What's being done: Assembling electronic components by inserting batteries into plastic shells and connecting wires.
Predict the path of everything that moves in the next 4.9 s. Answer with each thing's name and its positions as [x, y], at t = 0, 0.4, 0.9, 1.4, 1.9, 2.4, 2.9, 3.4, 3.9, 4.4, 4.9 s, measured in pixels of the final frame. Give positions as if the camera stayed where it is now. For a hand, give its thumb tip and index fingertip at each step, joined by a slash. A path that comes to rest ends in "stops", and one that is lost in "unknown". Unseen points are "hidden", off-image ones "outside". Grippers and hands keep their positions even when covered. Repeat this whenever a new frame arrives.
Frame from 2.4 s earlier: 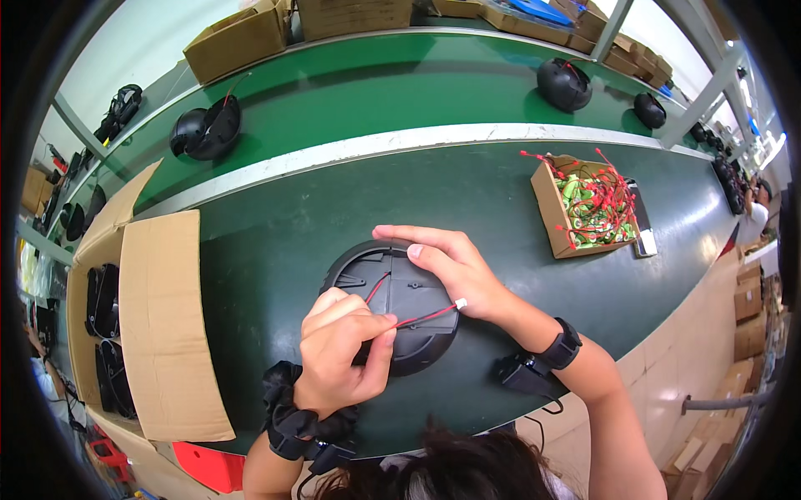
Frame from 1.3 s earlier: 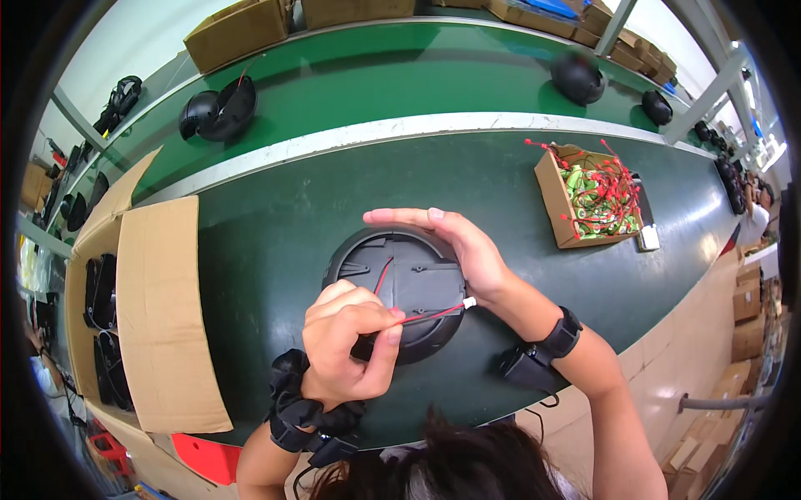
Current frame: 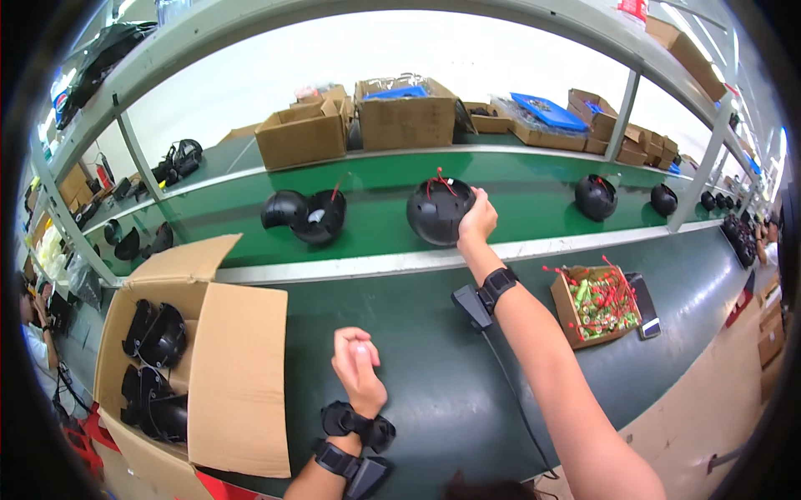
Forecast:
round black shell assembly with wires: [441, 210] [455, 205] [474, 196] stops
black half shell with wire: [320, 217] [320, 217] [323, 218] [363, 253] [429, 353] [440, 365] [444, 368] [438, 376] [442, 365] stops
left hand: [359, 340]/[370, 338] [379, 340]/[384, 336] [387, 344]/[386, 340] [386, 348]/[380, 340] [416, 368]/[428, 355] [434, 387]/[439, 369] [437, 391]/[449, 381] [434, 395]/[437, 394] [448, 405]/[436, 395] stops
right hand: [482, 188]/[473, 189] [489, 191]/[497, 186] [349, 203]/[333, 201] [373, 237]/[382, 243] [455, 354]/[444, 349] [491, 394]/[478, 380] [472, 365]/[462, 362] [462, 368]/[445, 332] [608, 288]/[602, 271] [567, 266]/[566, 259] [574, 233]/[576, 235]

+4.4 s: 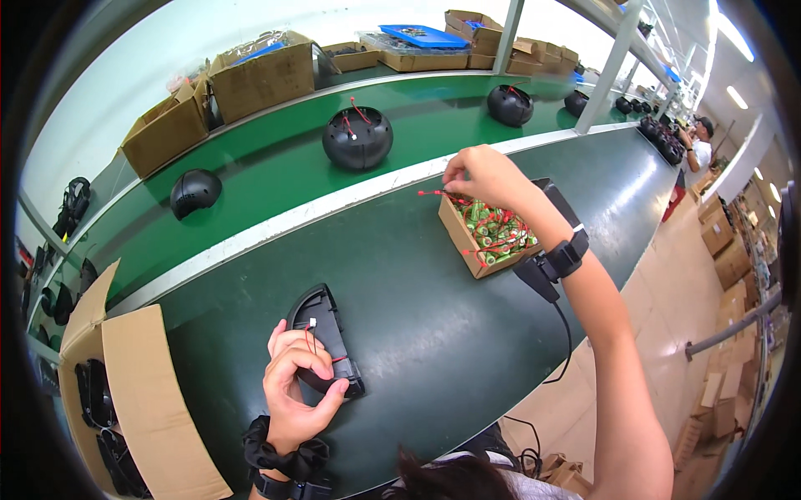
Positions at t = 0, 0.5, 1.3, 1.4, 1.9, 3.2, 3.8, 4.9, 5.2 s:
black half shell with wire: [325, 340] [324, 338] [311, 355] [312, 356] [308, 356] [324, 359] [333, 365] [337, 359] [343, 359]
green battery with red lead: hidden hidden [365, 316] [365, 315] [358, 310] [348, 325] [363, 350] hidden hidden
left hand: [345, 382]/[324, 378] [345, 379]/[325, 375] [280, 371]/[284, 387] [280, 371]/[284, 387] [277, 371]/[281, 389] [328, 385]/[309, 407] [323, 391]/[297, 407] [357, 395]/[341, 424] [363, 402]/[346, 430]
right hand: [454, 188]/[452, 180] [453, 150]/[456, 152] [396, 278]/[393, 252] [399, 280]/[401, 245] [383, 307]/[366, 298] [358, 342]/[359, 330] [379, 355]/[338, 316] [374, 389]/[348, 378] [380, 391]/[347, 385]

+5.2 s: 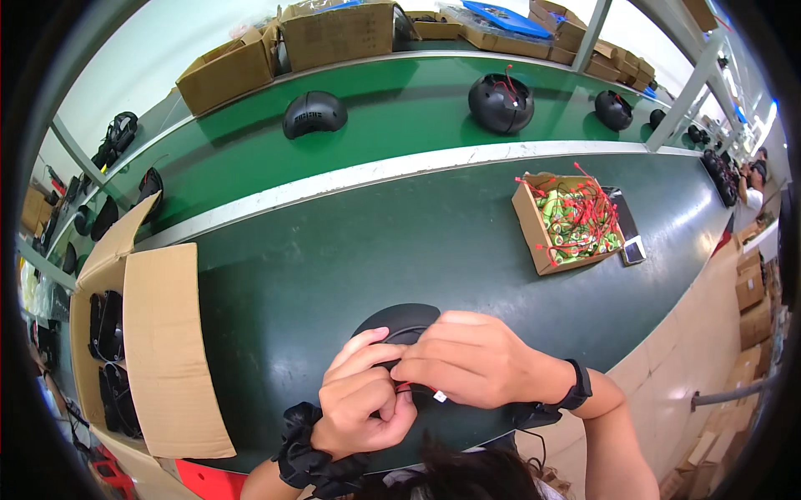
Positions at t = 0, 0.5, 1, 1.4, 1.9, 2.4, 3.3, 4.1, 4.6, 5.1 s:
left hand: [404, 383]/[380, 411] [385, 367]/[368, 395] [372, 360]/[358, 389] [369, 357]/[355, 387] [369, 358]/[354, 384] [373, 362]/[359, 383] [386, 367]/[371, 388] [387, 370]/[370, 396] [380, 366]/[357, 394] [381, 363]/[355, 390]
right hand: [426, 376]/[396, 365] [434, 320]/[408, 289] [418, 327]/[398, 292] [420, 334]/[398, 295] [418, 330]/[398, 294] [419, 333]/[399, 292] [409, 336]/[417, 305] [413, 343]/[415, 304] [423, 329]/[412, 299] [429, 334]/[413, 303]

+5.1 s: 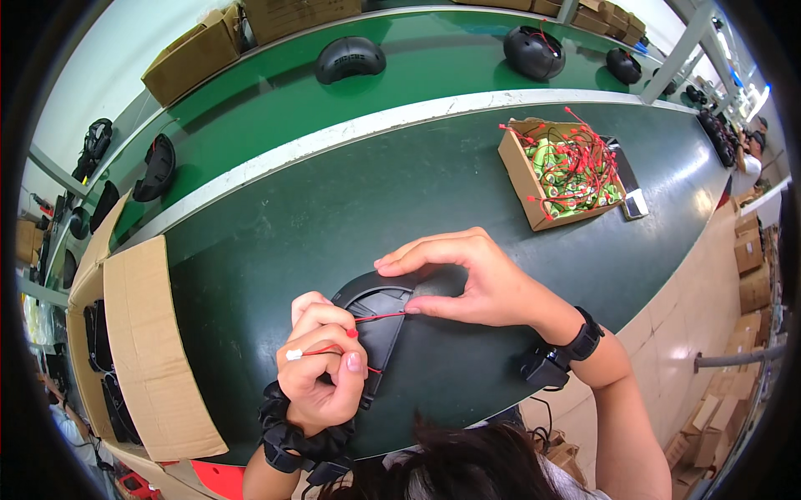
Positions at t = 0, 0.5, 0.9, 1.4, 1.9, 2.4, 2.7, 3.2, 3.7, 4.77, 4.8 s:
black half shell with wire: [373, 327] [372, 326] [373, 326] [373, 328] [367, 324] [301, 285] [306, 283] [312, 278] [309, 296] [313, 290] [313, 291]
black half shell cover: [350, 59] [350, 59] [350, 59] [350, 59] [350, 59] [350, 59] [357, 48] [342, 70] [337, 296] [358, 286] [358, 286]
left hand: [359, 344]/[335, 375] [355, 345]/[335, 375] [358, 344]/[332, 377] [354, 347]/[338, 373] [350, 343]/[331, 375] [294, 300]/[289, 333] [312, 300]/[305, 335] [314, 285]/[303, 323] [312, 289]/[302, 332] [329, 300]/[306, 339] [330, 301]/[306, 340]
right hand: [413, 306]/[391, 273] [415, 304]/[392, 275] [414, 308]/[390, 277] [418, 307]/[392, 274] [403, 303]/[384, 271] [357, 47]/[370, 25] [370, 54]/[392, 35] [380, 51]/[387, 41] [379, 268]/[366, 211] [382, 273]/[359, 213] [382, 273]/[359, 213]

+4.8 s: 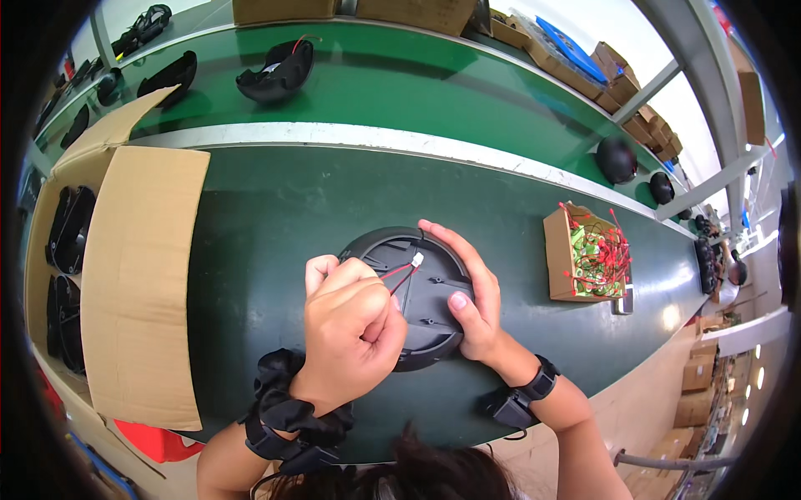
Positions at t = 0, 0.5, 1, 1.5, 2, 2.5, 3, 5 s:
black half shell with wire: [379, 287] [378, 288] [384, 290] [395, 307] [402, 265] [405, 174] [441, 75] [499, 59]
black half shell cover: [439, 300] [439, 301] [443, 305] [446, 324] [454, 285] [457, 183] [475, 84] [537, 75]
left hand: [387, 302]/[361, 336] [388, 299]/[359, 336] [388, 306]/[357, 338] [367, 301]/[355, 316] [439, 344]/[392, 209] [388, 260]/[315, 191] [388, 259]/[351, 228] [376, 263]/[357, 257]
right hand: [453, 294]/[437, 229] [450, 292]/[435, 231] [488, 245]/[432, 229] [476, 265]/[409, 239] [497, 234]/[451, 203] [492, 150]/[459, 137] [496, 87]/[501, 84] unknown

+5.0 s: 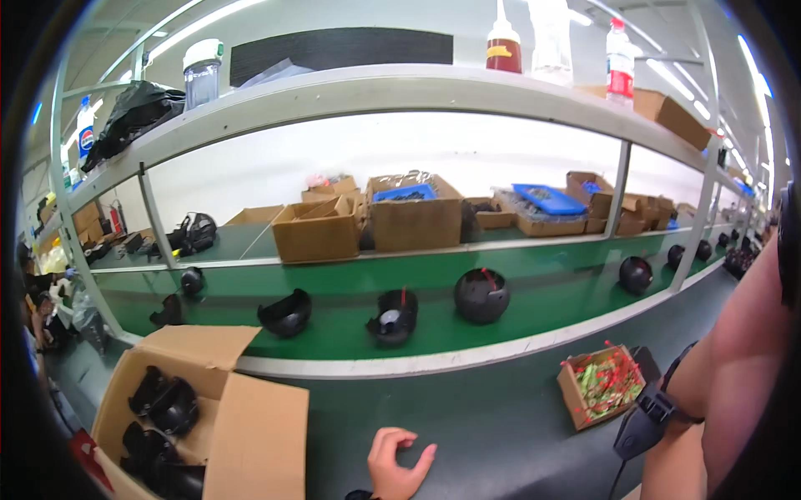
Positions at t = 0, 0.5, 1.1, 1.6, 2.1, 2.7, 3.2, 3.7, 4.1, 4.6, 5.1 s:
black half shell with wire: [393, 319] [393, 319] [393, 319] [421, 321] [440, 456] [451, 465] [462, 461] [457, 476] stops
left hand: [432, 446]/[417, 444] [434, 443]/[418, 437] [432, 443]/[415, 436] [426, 441]/[416, 436] [442, 479]/[433, 466] [472, 491]/[453, 472] [479, 492]/[472, 480] [464, 483]/outside [454, 484]/outside [461, 483]/outside [454, 478]/[447, 499]

